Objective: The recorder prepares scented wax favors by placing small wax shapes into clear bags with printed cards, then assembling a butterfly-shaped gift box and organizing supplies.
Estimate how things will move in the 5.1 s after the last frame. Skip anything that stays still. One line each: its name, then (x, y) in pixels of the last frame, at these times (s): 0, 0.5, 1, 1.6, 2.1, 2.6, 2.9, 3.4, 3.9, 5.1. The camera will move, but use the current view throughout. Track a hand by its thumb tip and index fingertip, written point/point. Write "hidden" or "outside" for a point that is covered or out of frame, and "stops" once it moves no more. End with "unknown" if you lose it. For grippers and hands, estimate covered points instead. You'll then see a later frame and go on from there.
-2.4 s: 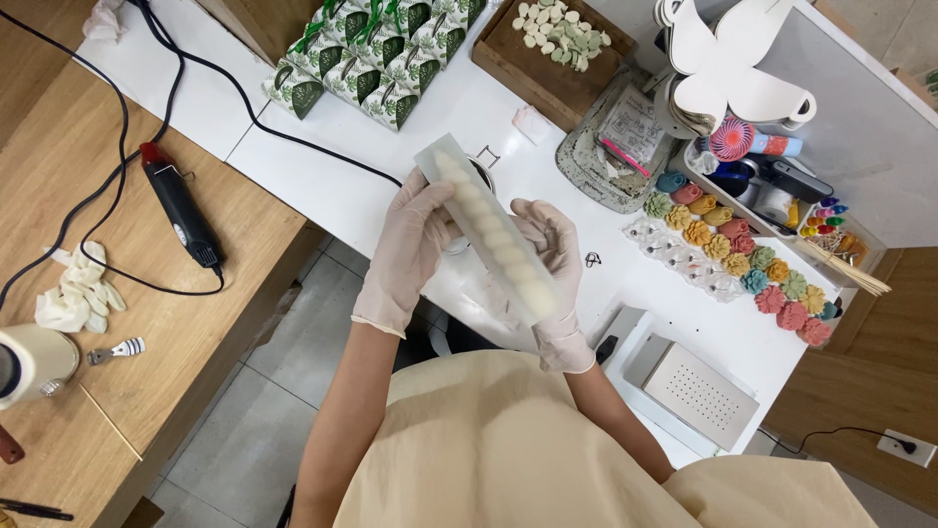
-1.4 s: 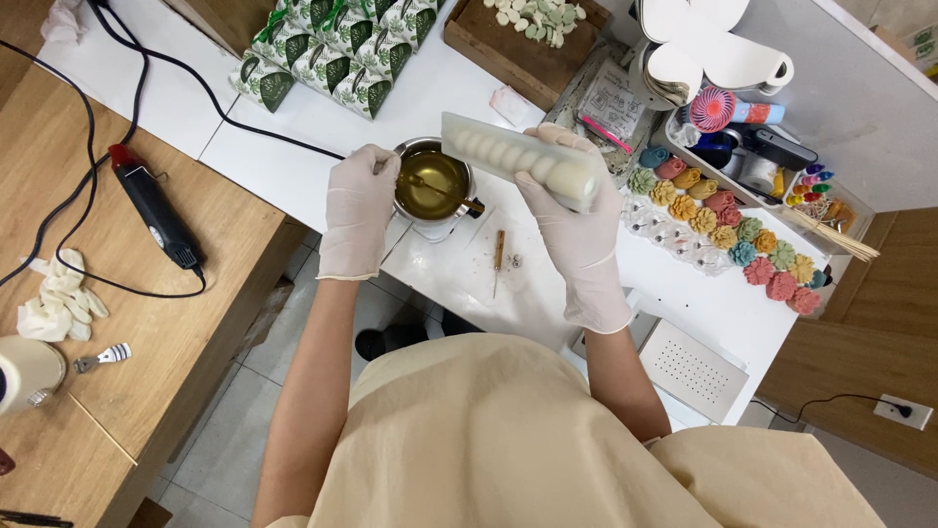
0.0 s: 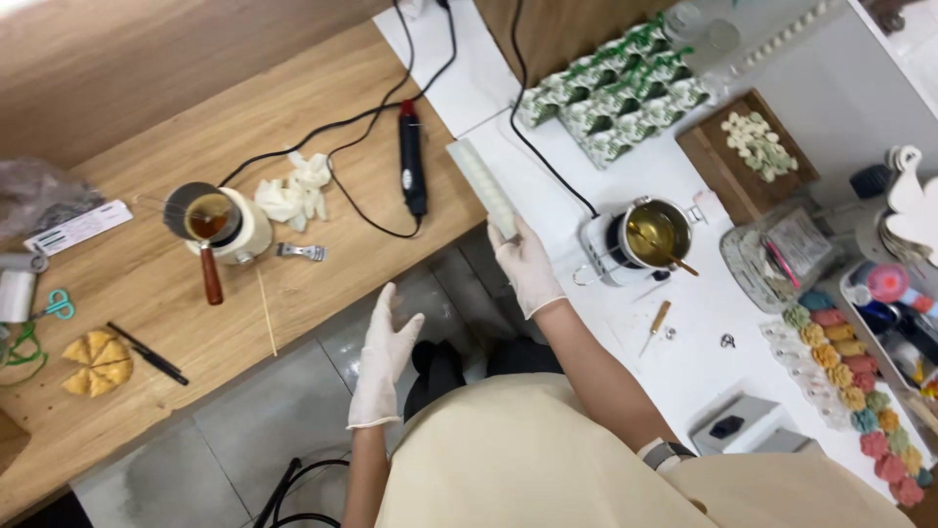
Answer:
long translucent candle mold: (482, 188) (540, 186) (606, 320) hidden hidden hidden hidden hidden hidden hidden
left hand: (419, 317)/(385, 282) (398, 359)/(372, 336) (354, 513)/(331, 490) outside/(232, 516) outside/(30, 514) outside outside outside outside outside
right hand: (518, 215)/(506, 209) (557, 228)/(558, 217) (575, 365)/(563, 370) (280, 472)/(285, 448) (51, 478)/(56, 462) outside outside outside (35, 344)/(31, 343) (40, 379)/(42, 365)

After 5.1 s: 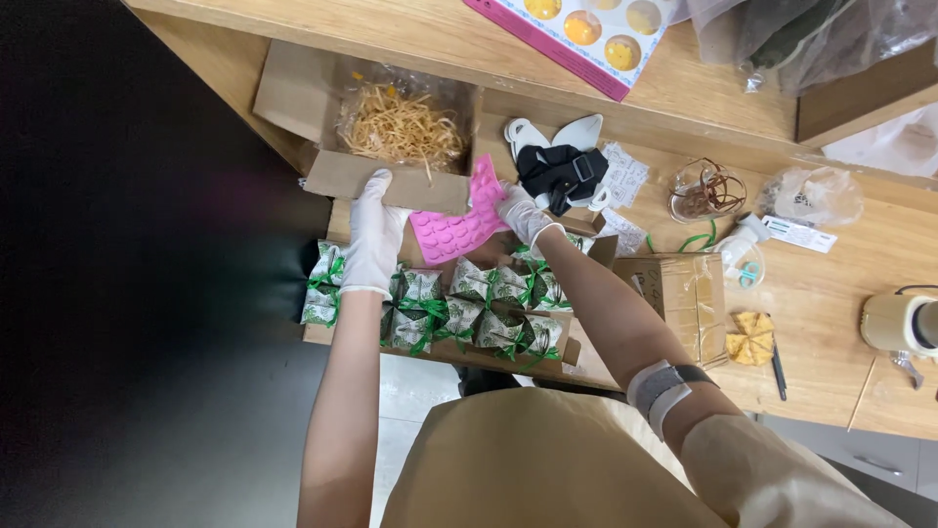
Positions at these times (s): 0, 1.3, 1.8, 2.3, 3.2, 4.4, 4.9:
open cardboard box of shredded paper: (393, 132) (412, 91) stops
pink silicone mold: (460, 220) (481, 188) (467, 199) (470, 203) (468, 114) (449, 49) (432, 59)
left hand: (384, 172)/(386, 164) (447, 226)/(445, 223) (427, 208)/(416, 211) (428, 192)/(439, 196) (414, 119)/(428, 104) (410, 57)/(384, 53) (361, 48)/(407, 35)
right hand: (497, 202)/(494, 189) (515, 193)/(517, 173) (503, 198)/(503, 178) (506, 195)/(503, 179) (511, 90)/(510, 79) (469, 28)/(460, 25) (451, 9)/(445, 2)

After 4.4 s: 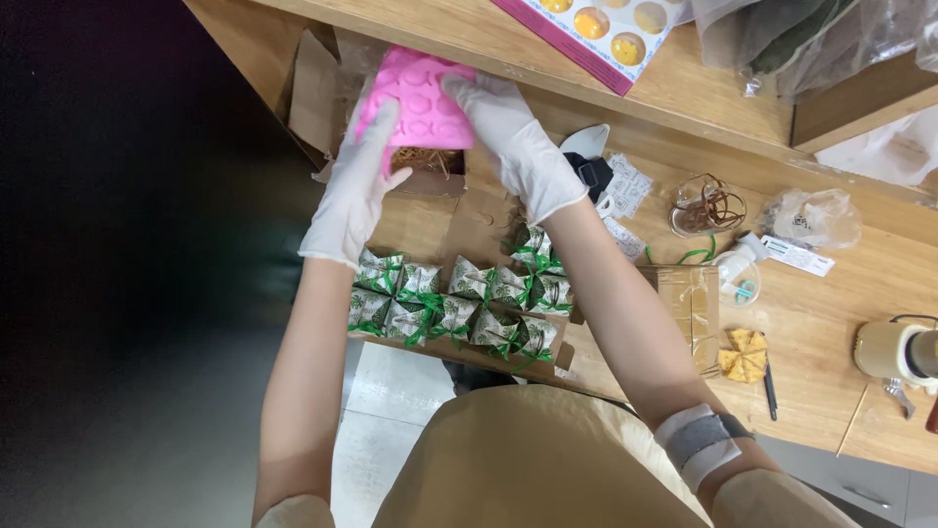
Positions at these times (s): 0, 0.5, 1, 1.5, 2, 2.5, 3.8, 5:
pink silicone mold: (422, 100) (407, 107) (425, 114) (454, 114) (489, 158) (480, 194) outside outside
left hand: (387, 103)/(366, 98) (342, 91)/(389, 83) (362, 105)/(397, 93) (411, 125)/(396, 135) (374, 136)/(345, 104) (341, 188)/(355, 184) (900, 265)/(936, 285) outside
right hand: (444, 82)/(438, 79) (428, 65)/(424, 58) (457, 82)/(450, 76) (485, 92)/(482, 73) (527, 138)/(507, 127) (530, 193)/(503, 178) outside outside

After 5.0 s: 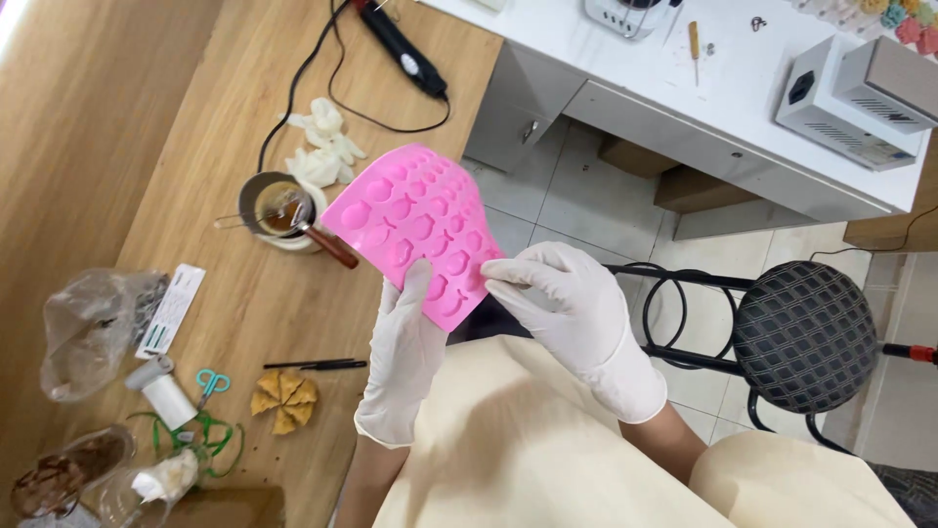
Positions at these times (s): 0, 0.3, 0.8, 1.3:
pink silicone mold: (415, 227) (459, 221) (445, 222) (208, 388)
left hand: (417, 267)/(419, 228) (459, 252)/(455, 214) (451, 255)/(438, 218) (244, 421)/(217, 370)
right hand: (493, 288)/(490, 271) (530, 270)/(529, 248) (500, 265)/(500, 245) (310, 379)/(303, 368)

